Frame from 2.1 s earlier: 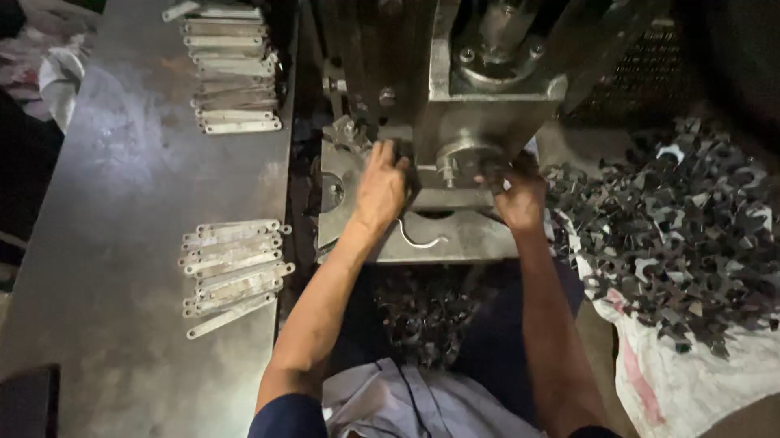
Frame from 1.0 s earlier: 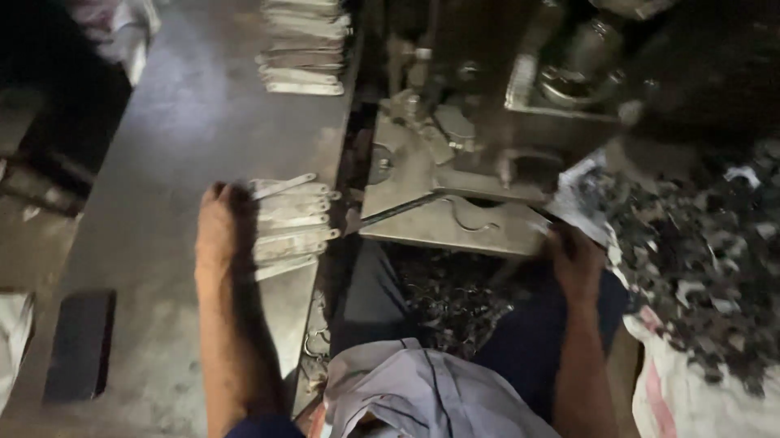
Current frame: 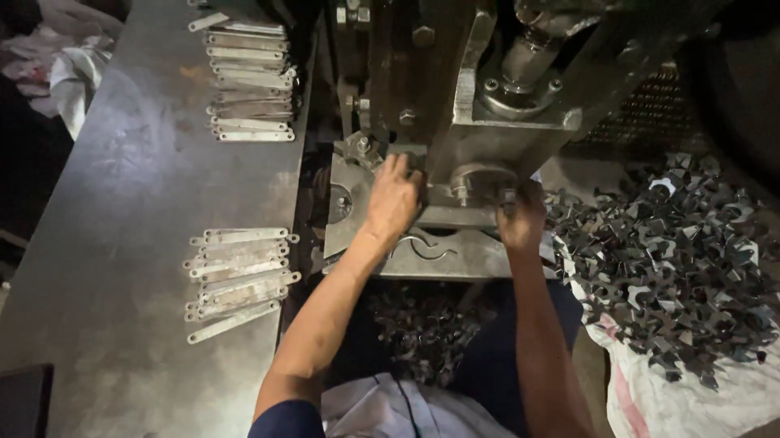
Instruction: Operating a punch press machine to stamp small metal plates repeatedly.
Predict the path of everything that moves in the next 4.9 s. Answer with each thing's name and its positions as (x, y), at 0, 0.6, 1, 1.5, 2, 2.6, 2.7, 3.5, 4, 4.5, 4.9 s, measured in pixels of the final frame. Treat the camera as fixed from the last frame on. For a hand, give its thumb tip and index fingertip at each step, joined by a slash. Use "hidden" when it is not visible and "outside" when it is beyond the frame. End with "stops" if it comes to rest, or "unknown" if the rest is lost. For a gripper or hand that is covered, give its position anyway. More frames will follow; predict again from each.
metal strip with end holes: (358, 200) (442, 185) (415, 249) stops
metal strip with end holes: (246, 232) (246, 232) (246, 232) (250, 232) (249, 212) (445, 178) (450, 177) hidden hidden hidden (421, 227)
metal strip with end holes: hidden hidden hidden hidden hidden (244, 218) (244, 218) (247, 231) (248, 219) (430, 203) hidden
left hand: (413, 193)/(415, 178) (417, 190)/(415, 182) (374, 202)/(384, 183) (206, 226)/(219, 227) (232, 207)/(238, 193) (412, 174)/(415, 170) (412, 188)/(417, 167) (224, 236)/(225, 231) (219, 214)/(219, 214) (401, 189)/(399, 183) (415, 185)/(411, 176)
right hand: (500, 194)/(507, 184) (510, 196)/(514, 184) (541, 195)/(532, 181) (500, 247)/(509, 242) (495, 245)/(496, 238) (491, 196)/(485, 196) (487, 187)/(482, 186) (506, 252)/(511, 243) (496, 251)/(499, 242) (461, 214)/(459, 201) (504, 193)/(505, 186)

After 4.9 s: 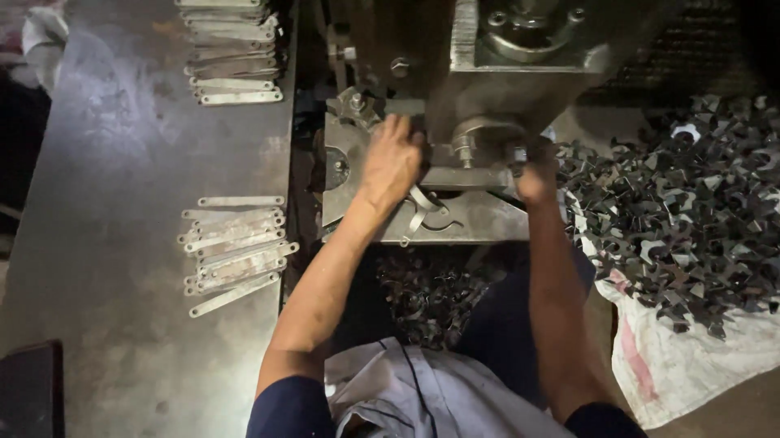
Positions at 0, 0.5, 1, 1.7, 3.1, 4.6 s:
metal strip with end holes: (241, 201) (241, 201) (254, 197) (449, 156) hidden hidden
left hand: (417, 147)/(412, 138) (269, 194)/(271, 173) (218, 201)/(203, 195) (406, 140)/(408, 131) (212, 216)/(206, 215) (222, 212)/(217, 203)
right hand: (512, 151)/(513, 144) (529, 212)/(534, 206) (511, 210)/(516, 202) (482, 172)/(466, 168) (516, 218)/(520, 211) (528, 217)/(530, 211)

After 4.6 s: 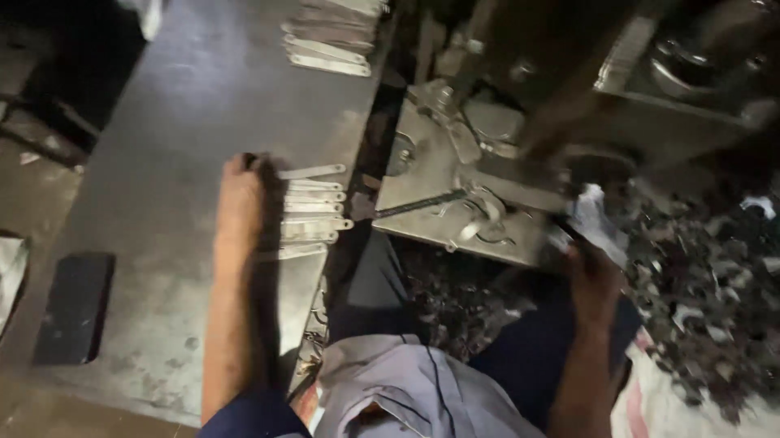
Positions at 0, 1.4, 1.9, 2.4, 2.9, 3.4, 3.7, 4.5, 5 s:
metal strip with end holes: hidden (295, 185) (295, 185) (296, 187) (466, 199) hidden hidden hidden hidden
metal strip with end holes: hidden hidden hidden hidden hidden hidden hidden (302, 205) (492, 198)
left hand: (277, 173)/(273, 163) (491, 152)/(486, 145) (307, 184)/(306, 156) (261, 177)/(249, 155) (416, 162)/(422, 148) (486, 167)/(494, 149) (473, 168)/(478, 150) (265, 211)/(261, 188) (463, 169)/(464, 159)
right hand: (574, 252)/(577, 246) (584, 188)/(593, 181) (579, 254)/(586, 245) (568, 246)/(574, 239) (521, 196)/(539, 178) (574, 191)/(598, 182) (637, 206)/(616, 198) (563, 249)/(568, 244) (536, 202)/(526, 184)

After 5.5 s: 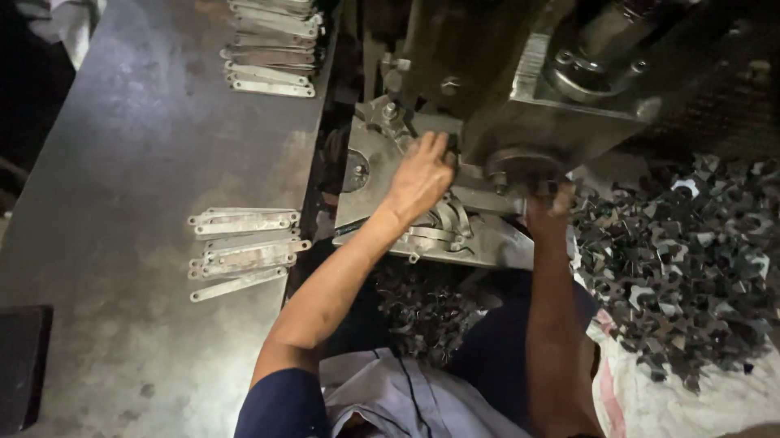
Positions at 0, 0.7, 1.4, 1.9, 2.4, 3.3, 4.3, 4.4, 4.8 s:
metal strip with end holes: hidden (247, 228) (380, 239) (468, 166) hidden hidden hidden hidden hidden
left hand: (444, 171)/(447, 158) (199, 238)/(193, 225) (368, 207)/(366, 190) (443, 157)/(444, 149) (407, 191)/(415, 170) (212, 224)/(215, 205) (441, 164)/(432, 160) (441, 169)/(439, 156) (287, 213)/(288, 195)
right hand: (528, 190)/(538, 185) (523, 252)/(526, 248) (472, 221)/(478, 195) (522, 195)/(520, 194) (521, 200)/(534, 187) (503, 257)/(508, 250) (518, 189)/(542, 171) (525, 187)/(541, 168) (529, 242)/(530, 234)

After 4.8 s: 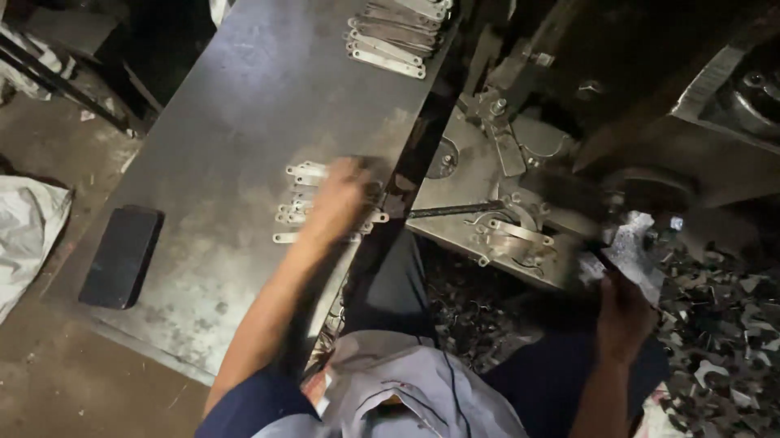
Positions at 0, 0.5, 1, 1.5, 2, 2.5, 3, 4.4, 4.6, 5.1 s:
metal strip with end holes: (332, 177) (336, 175) (460, 192) (561, 178) hidden hidden hidden hidden hidden hidden
left hand: (372, 184)/(377, 167) (306, 186)/(298, 167) (450, 177)/(456, 162) (538, 167)/(550, 155) (498, 176)/(508, 161) (300, 185)/(303, 172) (306, 182)/(299, 168) (549, 168)/(548, 157) (536, 170)/(546, 155) (311, 173)/(315, 159)
right hand: (607, 276)/(609, 269) (582, 273)/(589, 268) (533, 208)/(561, 188) (630, 220)/(633, 203) (616, 219)/(629, 204) (594, 274)/(604, 275) (588, 272)/(593, 265) (643, 219)/(644, 204) (662, 218)/(657, 199) (614, 275)/(612, 275)

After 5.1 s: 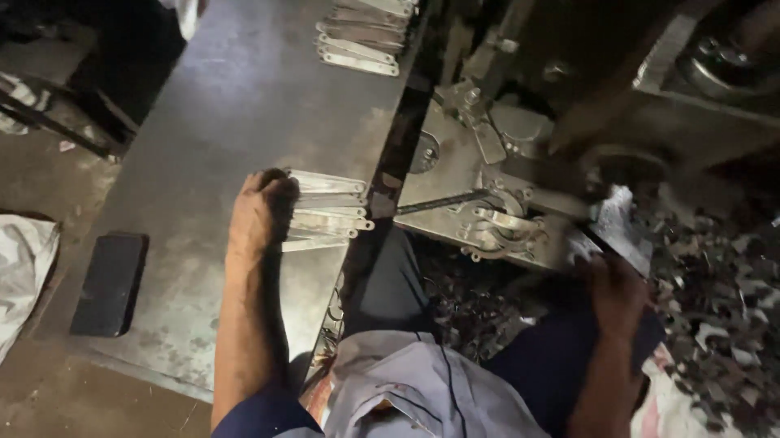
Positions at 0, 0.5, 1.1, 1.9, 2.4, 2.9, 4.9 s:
metal strip with end holes: (327, 186) (321, 197) (527, 176) hidden hidden hidden hidden
metal strip with end holes: hidden hidden (319, 179) (319, 179) (322, 184) (339, 184) hidden
left hand: (288, 192)/(291, 179) (288, 202)/(289, 182) (504, 148)/(505, 142) (451, 172)/(469, 148) (284, 187)/(282, 179) (304, 190)/(308, 165) (296, 175)/(292, 167)
right hand: (602, 261)/(601, 260) (590, 260)/(592, 256) (564, 198)/(543, 195) (632, 220)/(635, 209) (606, 256)/(609, 253) (576, 254)/(580, 248) unknown

